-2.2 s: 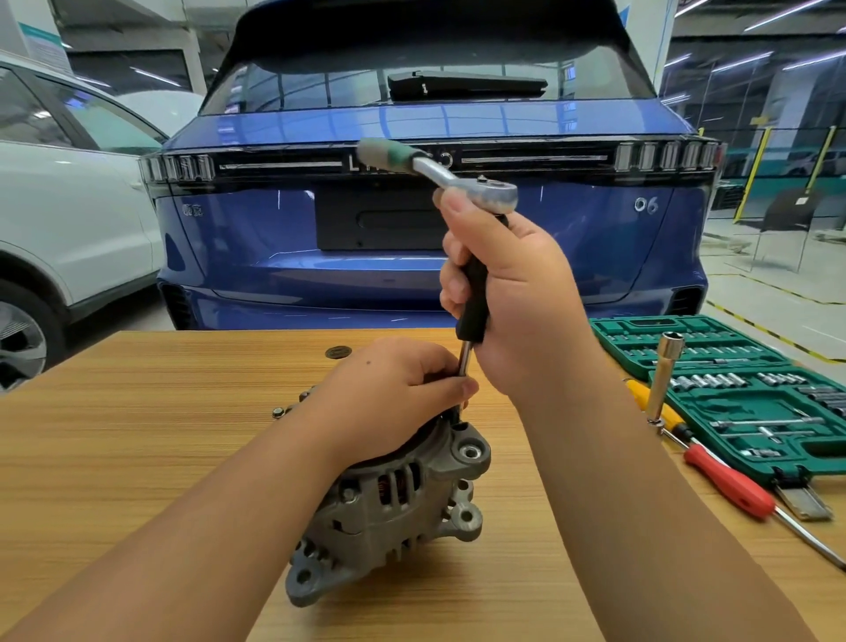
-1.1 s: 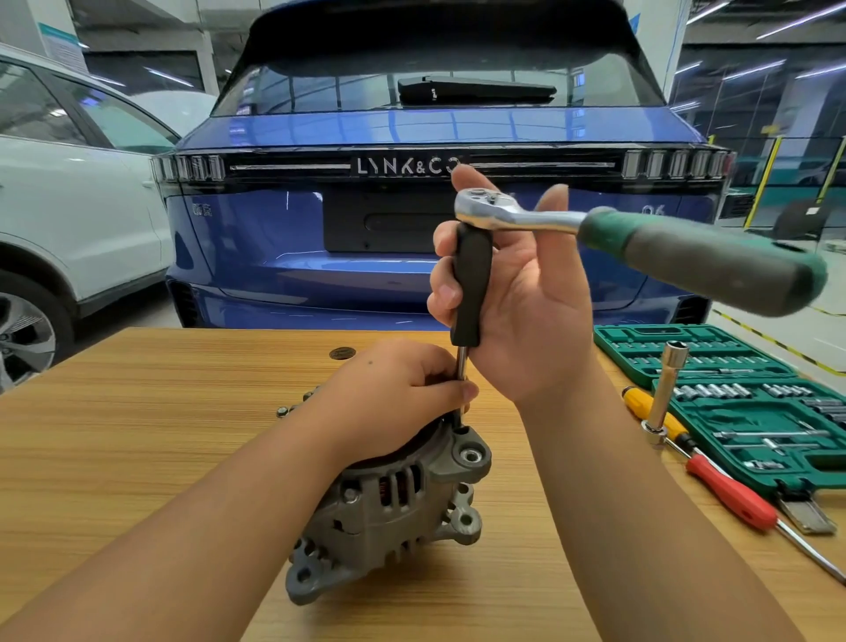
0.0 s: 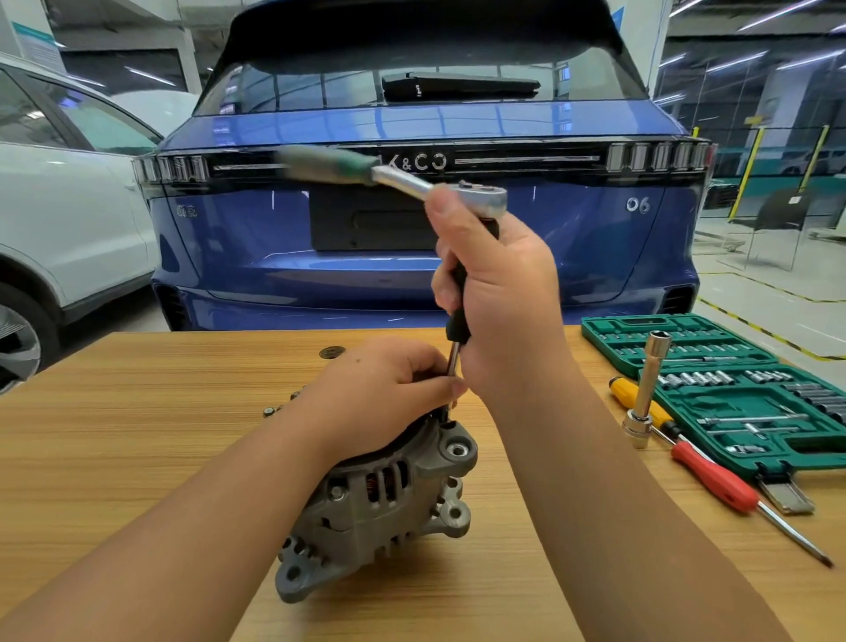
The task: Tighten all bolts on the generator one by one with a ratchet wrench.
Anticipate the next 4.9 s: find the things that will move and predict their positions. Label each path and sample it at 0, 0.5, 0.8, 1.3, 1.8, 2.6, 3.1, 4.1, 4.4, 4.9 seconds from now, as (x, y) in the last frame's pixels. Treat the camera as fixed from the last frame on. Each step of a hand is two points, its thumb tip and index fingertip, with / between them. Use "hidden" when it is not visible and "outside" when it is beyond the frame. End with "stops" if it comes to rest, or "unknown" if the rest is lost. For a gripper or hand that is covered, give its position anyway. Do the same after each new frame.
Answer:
ratchet wrench with green-grey handle and black extension: (476, 201) (455, 203) (449, 207) (467, 204) (451, 207) (466, 206) (471, 203) (457, 206) (455, 211) (492, 202)
right hand: (431, 199)/(438, 226) (424, 237)/(433, 174) (505, 189)/(415, 190) (424, 226)/(443, 159) (447, 194)/(429, 188) (511, 186)/(422, 193) (430, 228)/(442, 166) (425, 228)/(437, 165) (504, 211)/(431, 165) (457, 210)/(444, 181)

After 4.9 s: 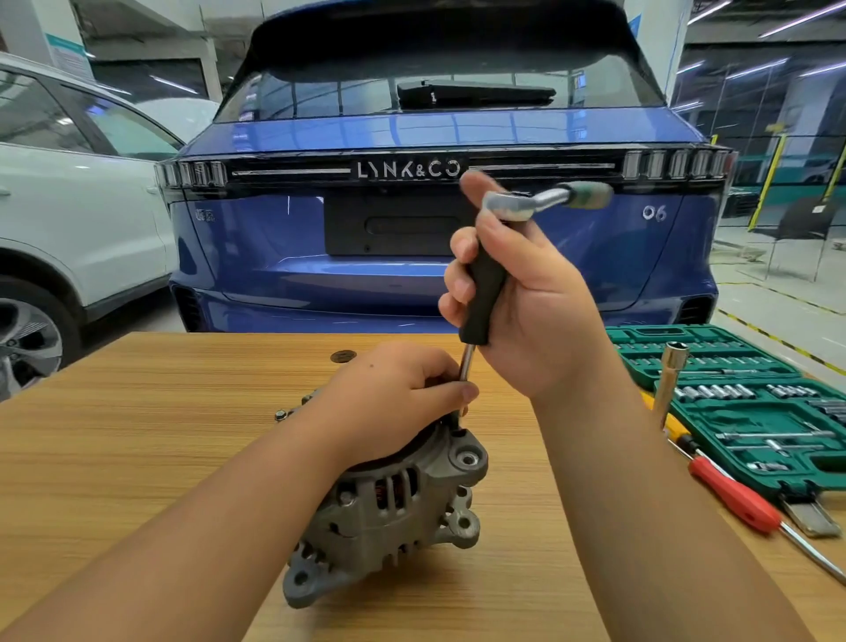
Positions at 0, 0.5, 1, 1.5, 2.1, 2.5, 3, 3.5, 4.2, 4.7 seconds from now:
ratchet wrench with green-grey handle and black extension: (506, 208) (507, 212) (519, 205) (514, 203) (506, 232) (505, 250) (523, 145) (492, 163) (480, 166) (449, 181)
left hand: (476, 379)/(467, 396) (476, 380)/(469, 394) (394, 348)/(389, 358) (388, 349)/(386, 350) (444, 378)/(430, 369) (475, 411)/(436, 391) (472, 426)/(454, 406) (473, 427)/(452, 411) (484, 373)/(484, 396) (486, 374)/(481, 404)
right hand: (471, 215)/(458, 187) (475, 211)/(465, 179) (478, 198)/(477, 168) (523, 179)/(491, 192) (517, 217)/(478, 241) (508, 228)/(480, 257) (527, 121)/(488, 156) (491, 144)/(459, 183) (502, 127)/(467, 118) (423, 167)/(432, 167)

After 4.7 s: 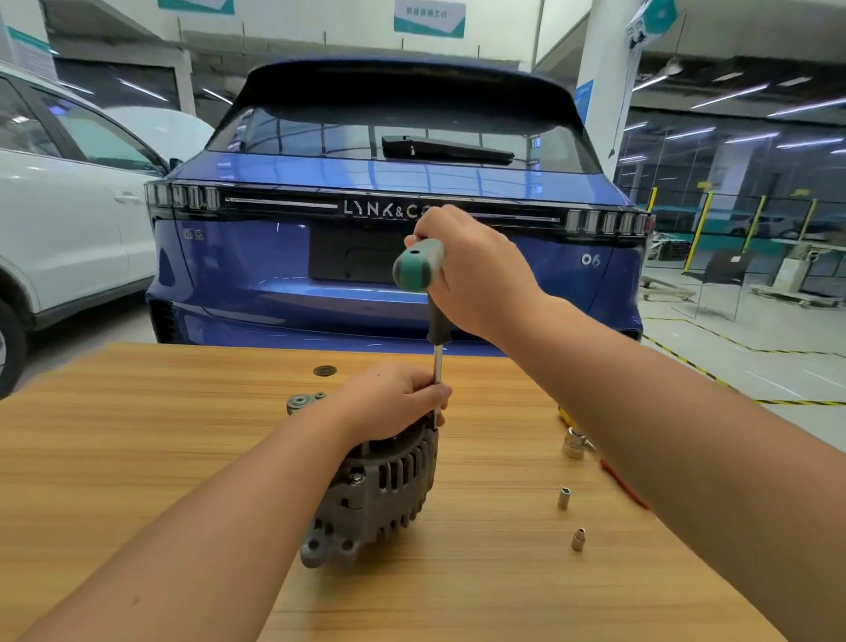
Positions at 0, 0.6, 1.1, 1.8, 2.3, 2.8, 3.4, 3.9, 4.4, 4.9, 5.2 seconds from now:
ratchet wrench with green-grey handle and black extension: (434, 252) (431, 250) (419, 265) (443, 243) (454, 246) (465, 244) (450, 246) (455, 243) (465, 252) (465, 243) (480, 247)
left hand: (453, 382)/(448, 404) (452, 376)/(448, 401) (447, 378)/(446, 402) (451, 382)/(448, 404) (452, 367)/(446, 403) (368, 306)/(418, 365) (441, 345)/(441, 391) (449, 367)/(443, 400) (448, 372)/(447, 401) (415, 330)/(439, 371) (244, 260)/(327, 295)
right hand: (418, 243)/(423, 241) (395, 252)/(417, 264) (365, 247)/(390, 274) (394, 232)/(420, 258) (446, 201)/(428, 251) (478, 212)/(463, 254) (441, 200)/(440, 254) (452, 206)/(433, 240) (451, 227)/(455, 229) (437, 240)/(444, 241) (482, 222)/(470, 242)

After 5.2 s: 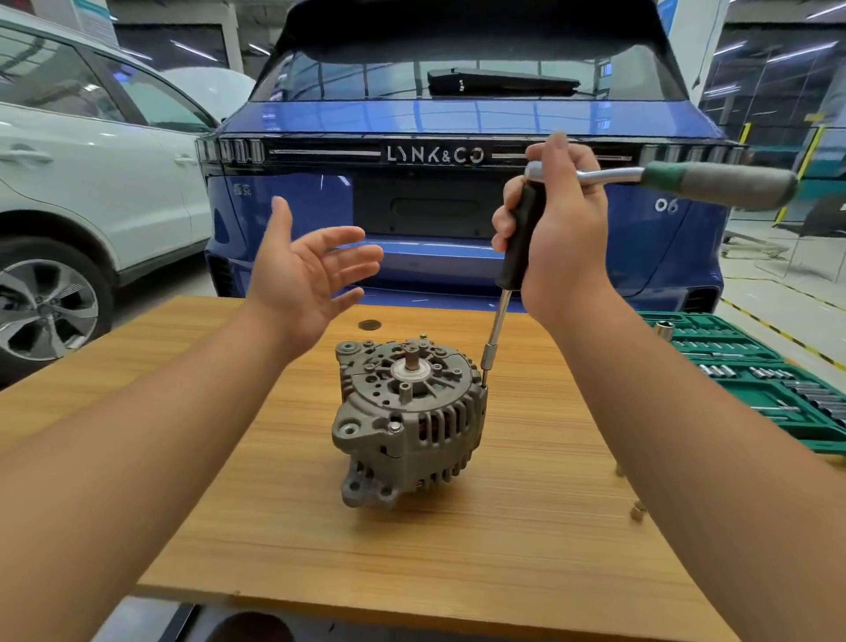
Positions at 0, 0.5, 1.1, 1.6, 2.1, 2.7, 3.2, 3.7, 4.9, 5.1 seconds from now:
ratchet wrench with green-grey handle and black extension: (539, 175) (521, 173) (519, 172) (505, 173) (509, 180) (509, 176) (521, 179) (534, 174) (546, 235) (531, 247)
left hand: (277, 201)/(365, 240) (301, 220)/(386, 266) (500, 343)/(495, 356) (497, 359)/(501, 362) (497, 383)/(497, 369) (492, 383)/(496, 369) (492, 382)/(504, 364) (487, 385)/(500, 362) (435, 318)/(431, 322) (445, 329)/(429, 344)
right hand: (544, 143)/(527, 169) (522, 147)/(508, 168) (528, 129)/(493, 175) (499, 130)/(475, 178) (511, 128)/(479, 189) (483, 167)/(473, 190) (481, 149)/(501, 185) (558, 129)/(493, 190) (553, 188)/(515, 253) (536, 201)/(502, 266)

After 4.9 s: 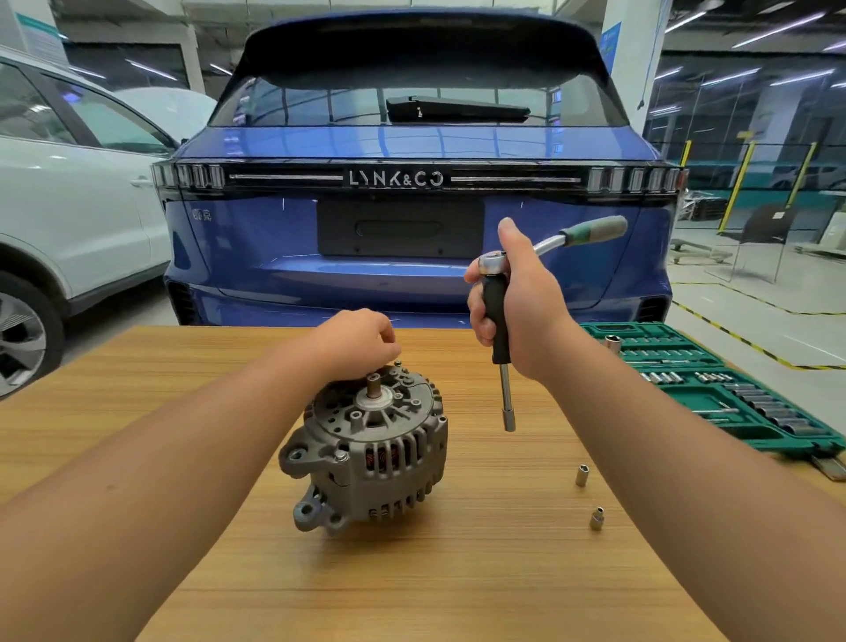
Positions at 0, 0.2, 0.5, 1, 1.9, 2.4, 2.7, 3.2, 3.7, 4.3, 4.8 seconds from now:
ratchet wrench with green-grey handle and black extension: (494, 263) (481, 275) (474, 283) (483, 286) (457, 298) (486, 281) (503, 282) (498, 285) (497, 290) (494, 300) (491, 298)
long steel bolt: hidden hidden hidden hidden (399, 364) (436, 356) (441, 393) (411, 358) (385, 328) (392, 347) (398, 363)
left hand: (398, 343)/(395, 346) (408, 353)/(393, 368) (408, 353)/(388, 365) (407, 349)/(383, 362) (412, 341)/(386, 357) (452, 316)/(422, 339) (461, 359)/(433, 375) (460, 404)/(444, 398) (392, 297)/(407, 295) (409, 348)/(418, 352) (402, 346)/(408, 366)
right hand: (498, 221)/(467, 281) (484, 232)/(456, 293) (476, 241)/(449, 299) (486, 244)/(460, 303) (456, 255)/(432, 316) (489, 238)/(460, 296) (512, 243)/(473, 298) (505, 246)/(468, 300) (502, 251)/(467, 306) (498, 260)/(466, 315) (495, 259)/(464, 314)

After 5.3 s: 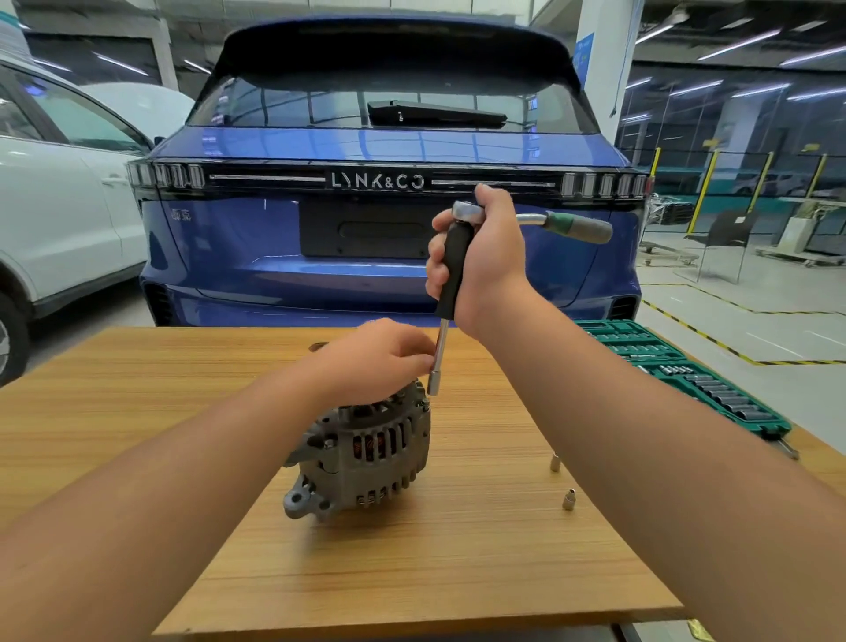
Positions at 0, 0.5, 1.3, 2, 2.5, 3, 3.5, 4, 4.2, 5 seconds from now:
ratchet wrench with green-grey handle and black extension: (467, 213) (446, 227) (413, 231) (411, 238) (433, 229) (432, 237) (426, 230) (440, 231) (443, 223) (423, 230)
left hand: (435, 358)/(446, 356) (438, 365)/(438, 376) (432, 361)/(432, 375) (435, 365)/(435, 381) (446, 367)/(434, 376) (446, 365)/(439, 382) stops
right hand: (471, 195)/(437, 231) (443, 209)/(420, 245) (383, 220)/(380, 259) (383, 238)/(366, 218) (410, 223)/(397, 231) (418, 229)/(406, 223) (395, 219)/(419, 254) (440, 210)/(439, 211) (438, 223)/(424, 211) (389, 220)/(415, 244)

